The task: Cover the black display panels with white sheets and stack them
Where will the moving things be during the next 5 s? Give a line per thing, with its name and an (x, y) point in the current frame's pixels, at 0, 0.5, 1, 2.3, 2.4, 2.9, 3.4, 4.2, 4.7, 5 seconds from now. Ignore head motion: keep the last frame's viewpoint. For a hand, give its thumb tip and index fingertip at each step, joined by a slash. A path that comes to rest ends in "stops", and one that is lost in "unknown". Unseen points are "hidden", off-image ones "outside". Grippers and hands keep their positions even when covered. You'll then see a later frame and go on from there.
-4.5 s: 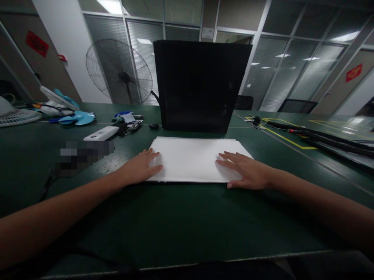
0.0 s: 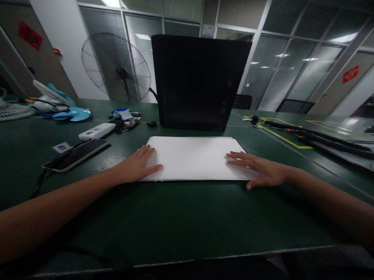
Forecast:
black display panel: hidden hidden hidden hidden hidden (288, 134) (286, 137) (195, 166) (193, 158) (193, 158)
bright white sheet: (196, 158) (195, 158) (193, 150) (270, 146) (274, 146) (286, 125) (288, 131) (292, 153) stops
left hand: (162, 166)/(154, 149) (162, 166)/(155, 150) (167, 183)/(171, 168) (162, 160)/(167, 145) (163, 160)/(167, 147) (163, 161)/(165, 148) (161, 154)/(162, 142) (168, 175)/(172, 158) (169, 164)/(170, 151) (159, 155)/(158, 151)
right hand: (248, 187)/(229, 162) (245, 182)/(237, 177) (252, 173)/(243, 172) unknown

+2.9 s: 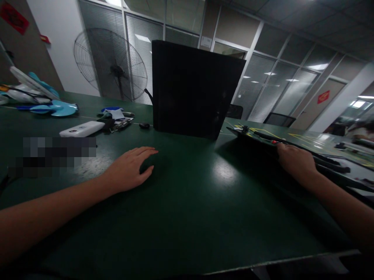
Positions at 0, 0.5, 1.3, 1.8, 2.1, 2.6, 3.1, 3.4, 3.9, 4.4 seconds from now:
black display panel: (275, 146) (273, 150) (188, 175) (186, 166) (186, 166) (186, 166) hidden hidden hidden hidden
bright white sheet: (273, 138) (275, 145) (281, 168) stops
matte grey-white sheet: hidden hidden hidden hidden (245, 152) (205, 164) (193, 164) (188, 165) (191, 166) (192, 165)
left hand: (154, 167)/(158, 153) (152, 160)/(155, 146) (158, 183)/(164, 164) (160, 171)/(162, 156) (151, 160)/(149, 156) (149, 158)/(147, 150) (155, 179)/(158, 160) (155, 172)/(152, 164) (152, 180)/(161, 162) (153, 185)/(162, 162)
right hand: (282, 151)/(279, 152) (290, 142)/(290, 134) (220, 183)/(208, 167) (248, 153)/(252, 157) (250, 152)/(252, 157) (210, 186)/(203, 182) (207, 192)/(196, 174) (212, 189)/(200, 170) (219, 178)/(209, 166) (245, 155)/(252, 157)

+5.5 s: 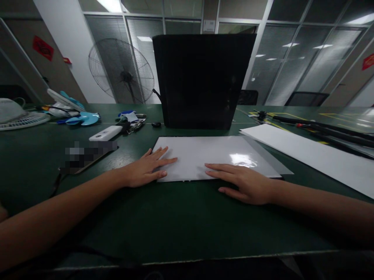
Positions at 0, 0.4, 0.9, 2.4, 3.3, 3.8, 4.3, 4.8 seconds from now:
bright white sheet: (305, 151) (305, 151) (305, 151) (305, 151) (305, 151) (305, 151) (310, 148) (318, 152)
thin frosted white sheet: hidden hidden hidden (268, 130) (211, 158) (205, 156) stops
left hand: (169, 173)/(176, 158) (168, 170)/(175, 160) (170, 168)/(168, 156) (168, 167)/(167, 154) (170, 165)/(170, 152) (168, 166)/(165, 152) (162, 165)/(166, 153) (168, 165)/(166, 153)
right hand: (223, 190)/(205, 173) (228, 177)/(214, 160) (236, 179)/(220, 158) (270, 134)/(279, 134) (227, 163)/(228, 157) (232, 154)/(227, 146) (269, 138)/(278, 143) (278, 137)/(282, 141)

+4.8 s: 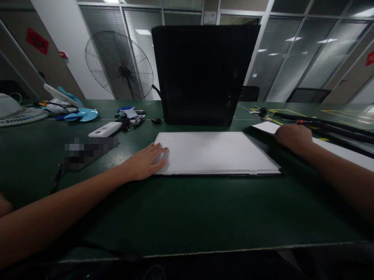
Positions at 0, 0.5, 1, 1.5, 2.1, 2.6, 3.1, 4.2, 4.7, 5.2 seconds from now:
bright white sheet: (320, 147) (260, 155) (229, 153) (219, 153) (212, 153) (210, 152) (209, 152) (212, 155) (205, 153) (210, 153)
left hand: (168, 161)/(167, 149) (168, 157)/(165, 145) (171, 164)/(168, 148) (169, 160)/(166, 150) (166, 161)/(166, 151) (167, 160)/(163, 147) (168, 160)/(163, 147) (171, 178)/(171, 150) (172, 176)/(170, 150) (171, 175)/(171, 151)
right hand: (279, 133)/(283, 137) (234, 165)/(235, 166) (227, 185)/(209, 163) (233, 175)/(217, 156) (275, 135)/(285, 132) (273, 139)/(279, 140) (245, 142)/(244, 137) unknown

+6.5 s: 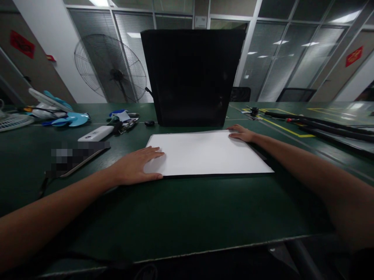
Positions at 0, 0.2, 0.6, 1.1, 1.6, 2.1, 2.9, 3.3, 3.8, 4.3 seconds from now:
right hand: (228, 136)/(226, 130) (229, 136)/(226, 129) (229, 135)/(225, 130) (233, 129)/(234, 122) (249, 139)/(249, 138) (242, 148)/(251, 149) (245, 176)/(225, 156) (241, 166)/(225, 151) (189, 135)/(187, 133) (169, 138)/(170, 134)

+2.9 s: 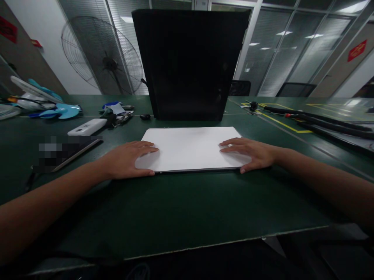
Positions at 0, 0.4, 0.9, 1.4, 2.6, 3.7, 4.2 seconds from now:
right hand: (241, 172)/(221, 151) (237, 162)/(221, 146) (185, 129)/(183, 127) (165, 132)/(166, 128) (212, 127)/(212, 129) (223, 126)/(225, 130) (227, 126)/(229, 130)

